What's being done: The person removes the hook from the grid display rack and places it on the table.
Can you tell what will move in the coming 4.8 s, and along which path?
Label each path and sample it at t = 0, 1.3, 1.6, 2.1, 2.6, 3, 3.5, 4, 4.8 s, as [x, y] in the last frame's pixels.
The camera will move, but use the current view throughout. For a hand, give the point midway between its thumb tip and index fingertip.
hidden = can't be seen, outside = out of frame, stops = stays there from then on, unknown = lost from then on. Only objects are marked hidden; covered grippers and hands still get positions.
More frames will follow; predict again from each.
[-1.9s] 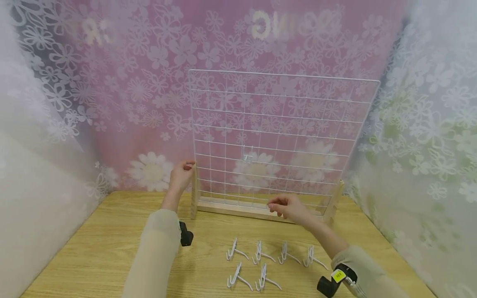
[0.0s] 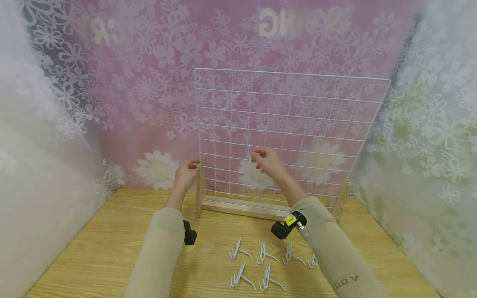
white metal display hook: [253, 156] [254, 150] [254, 149] [253, 168] [259, 191] [268, 202] [277, 229] [287, 248] [294, 267]
right hand: [256, 153] [258, 151] [260, 155] [263, 176] [270, 197] [278, 209] [291, 233] [300, 251] [309, 267]

